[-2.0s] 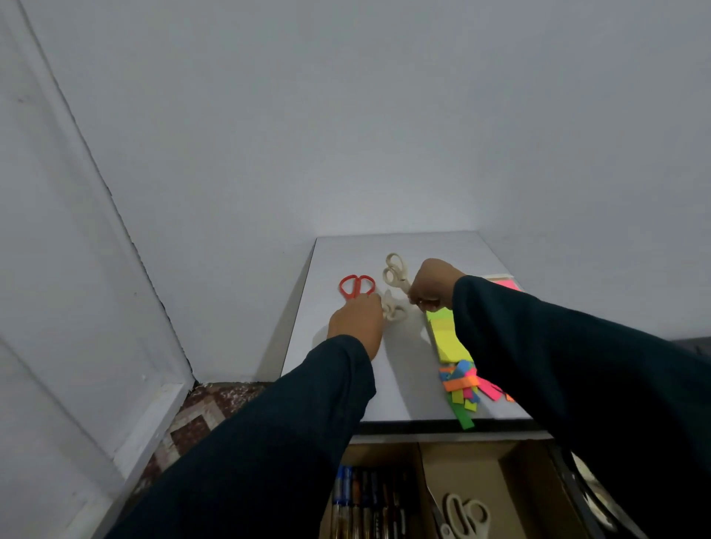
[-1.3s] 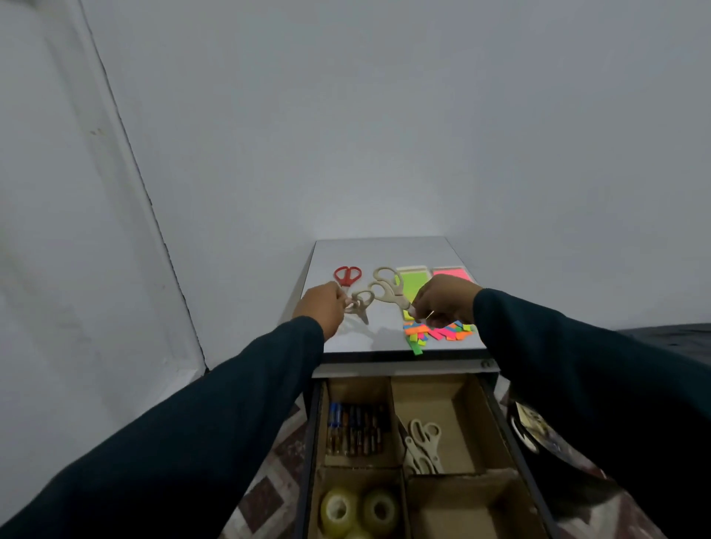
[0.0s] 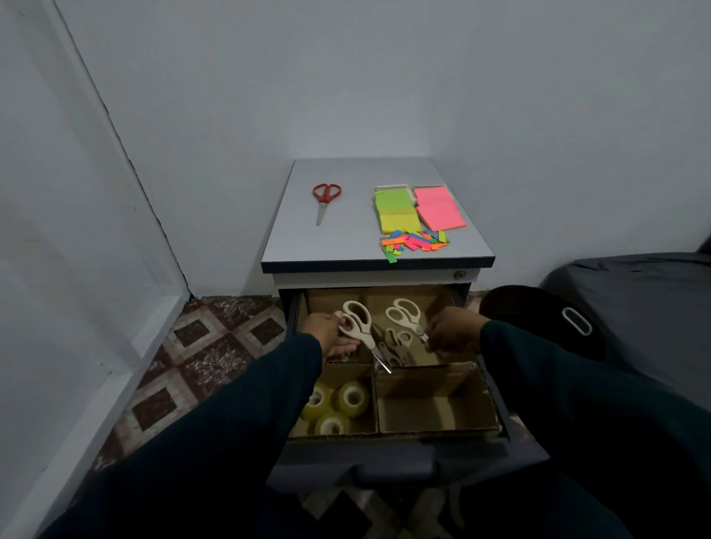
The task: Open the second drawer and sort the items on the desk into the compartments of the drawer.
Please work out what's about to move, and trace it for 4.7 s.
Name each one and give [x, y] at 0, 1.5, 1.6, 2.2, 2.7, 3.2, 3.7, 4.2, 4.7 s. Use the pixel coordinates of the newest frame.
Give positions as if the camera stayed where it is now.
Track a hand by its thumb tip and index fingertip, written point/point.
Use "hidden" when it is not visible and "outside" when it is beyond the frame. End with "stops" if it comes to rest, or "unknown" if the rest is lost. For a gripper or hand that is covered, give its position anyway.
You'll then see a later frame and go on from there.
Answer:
cream-handled scissors: [412, 322] [425, 354] [423, 355] [418, 351] stops
cream-handled scissors: [363, 332] [358, 331] [358, 331] [360, 330] [361, 331] [369, 328] [396, 319] [425, 319] [426, 319]
left hand: [342, 314]/[353, 323] [337, 322]/[345, 325] [337, 321]/[344, 324] [340, 318]/[347, 324] [340, 320]/[347, 324] [348, 317]/[353, 320] [377, 315]/[381, 315] [350, 319]/[352, 318] [339, 339]/[335, 342]
right hand: [427, 345]/[425, 346] [437, 348]/[437, 350] [432, 353]/[434, 354] [427, 346]/[429, 344] [429, 352]/[420, 338] [429, 340]/[424, 331] [408, 342]/[413, 332] [433, 337]/[436, 328] [442, 330]/[440, 326]

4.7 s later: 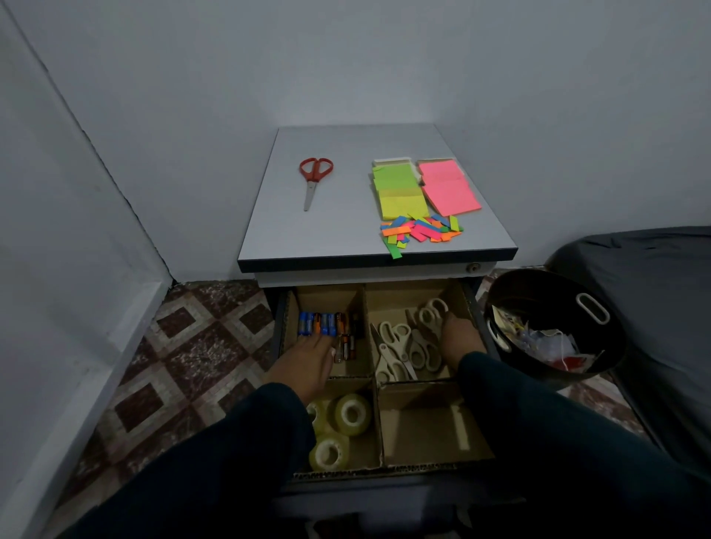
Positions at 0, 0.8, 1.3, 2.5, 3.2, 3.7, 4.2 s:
red-handled scissors: [313, 179] [313, 179] [313, 179] [313, 179] [314, 207] [329, 229] [372, 307]
left hand: [335, 350]/[331, 347] [329, 348]/[330, 342] [329, 322]/[329, 316] [297, 245]/[288, 221] [296, 248]/[288, 225] [312, 266]/[290, 212] [352, 350]/[331, 272]
right hand: [452, 330]/[448, 323] [443, 346]/[441, 344] [408, 318]/[401, 314] [306, 212]/[309, 195] [341, 218]/[344, 210] [375, 256]/[375, 253] [421, 325]/[422, 323]

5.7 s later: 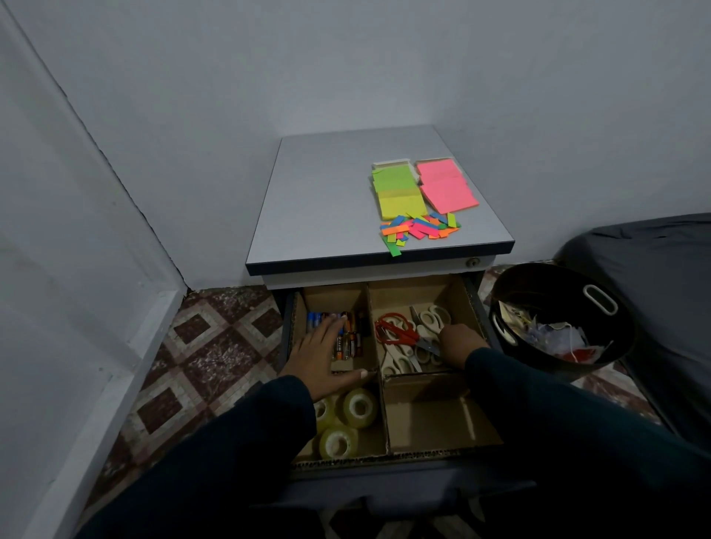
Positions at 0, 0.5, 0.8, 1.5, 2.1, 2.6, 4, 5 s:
yellow sticky note pad: [401, 207] [401, 207] [401, 207] [401, 207] [401, 207] [401, 207] [410, 228] [414, 389]
pink sticky note pad: [449, 196] [449, 196] [449, 196] [449, 196] [449, 196] [444, 199] [469, 217] [473, 368]
left hand: [369, 371]/[345, 314] [375, 355]/[351, 306] [373, 326]/[366, 309] [405, 241]/[396, 226] [398, 193]/[397, 169] [392, 209]/[393, 177] [384, 210]/[389, 201] [397, 367]/[399, 355]
right hand: [443, 343]/[444, 344] [446, 339]/[444, 342] [442, 313]/[439, 311] [459, 227]/[456, 225] [462, 195]/[451, 173] [457, 199]/[441, 169] [488, 199]/[484, 189] [486, 355]/[479, 343]

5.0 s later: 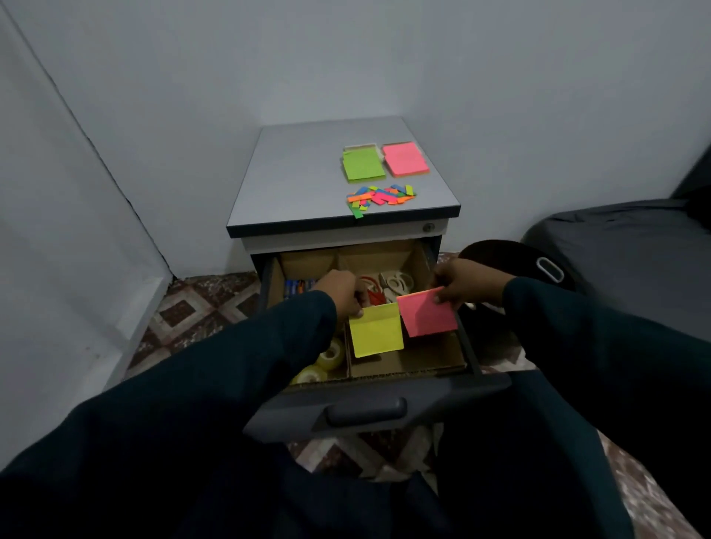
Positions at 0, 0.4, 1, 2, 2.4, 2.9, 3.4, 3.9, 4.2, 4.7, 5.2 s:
yellow sticky note pad: [375, 330] [374, 351] [380, 364] [383, 365] [376, 368] stops
pink sticky note pad: [427, 312] [420, 337] [422, 357] [417, 362] stops
green sticky note pad: [363, 167] [363, 167] [363, 167] [363, 167] [363, 167] [363, 167] [363, 167] [363, 167] [363, 167] [369, 167] [366, 147]
pink sticky note pad: [405, 160] [405, 160] [405, 160] [405, 160] [405, 160] [405, 160] [405, 160] [405, 160] [405, 160] [411, 165] [418, 140]
left hand: [359, 309]/[362, 301] [358, 325]/[364, 323] [356, 343]/[356, 341] [364, 349]/[368, 345] [358, 361]/[351, 358] [370, 344]/[373, 337] [371, 231]/[370, 233] [360, 162]/[355, 161] [360, 166]/[353, 144] [363, 173]/[354, 145] [349, 130]/[354, 127]
right hand: [434, 296]/[430, 289] [429, 320]/[425, 314] [429, 326]/[410, 317] [422, 340]/[423, 345] [418, 352]/[417, 355] [427, 319]/[415, 319] [428, 225]/[417, 229] [418, 162]/[408, 166] [411, 165]/[407, 148] [411, 168]/[414, 142] [438, 123]/[428, 122]

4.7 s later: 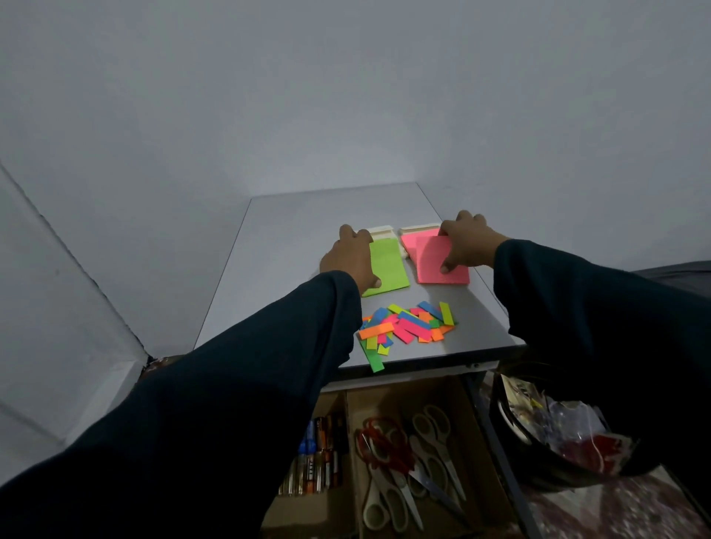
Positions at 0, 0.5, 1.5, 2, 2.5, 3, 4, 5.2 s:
green sticky note pad: [384, 267] [384, 258] outside outside outside outside outside outside
pink sticky note pad: [439, 260] [456, 243] [492, 527] outside outside outside outside outside
left hand: [378, 278]/[364, 239] [360, 237]/[367, 230] [400, 528]/[401, 497] outside outside outside outside [368, 256]/[359, 235]
right hand: [441, 268]/[442, 231] [486, 225]/[469, 220] [504, 485]/[486, 466] outside/[477, 534] outside outside [484, 531]/[459, 508] [440, 255]/[432, 239]

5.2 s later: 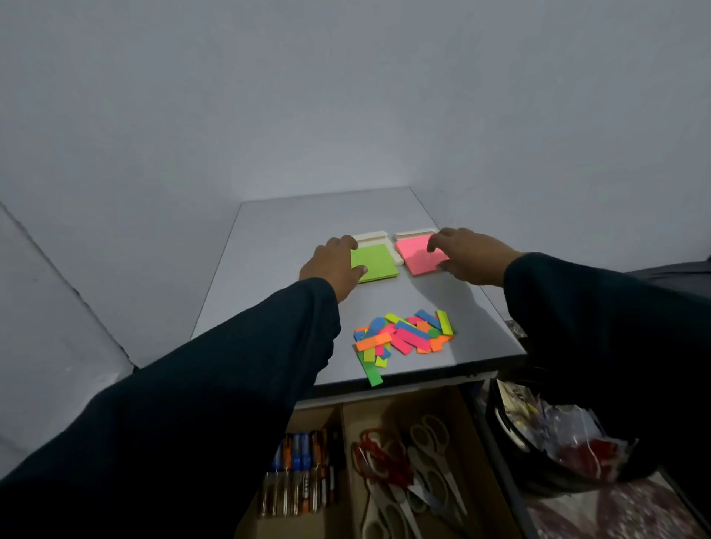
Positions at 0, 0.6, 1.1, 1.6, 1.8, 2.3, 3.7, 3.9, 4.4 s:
green sticky note pad: [374, 263] [378, 259] [382, 261] [413, 377] [427, 472] outside outside outside outside
pink sticky note pad: [421, 253] [428, 255] [445, 243] [482, 326] [501, 404] outside outside outside outside
left hand: [363, 264]/[354, 241] [366, 268]/[358, 236] [353, 241]/[362, 234] [383, 342]/[389, 328] [396, 433]/[401, 410] outside/[393, 538] outside outside outside
right hand: [437, 261]/[428, 245] [428, 262]/[424, 223] [461, 213]/[455, 214] [497, 286]/[485, 282] [511, 364]/[496, 349] [518, 531]/[508, 516] outside outside outside

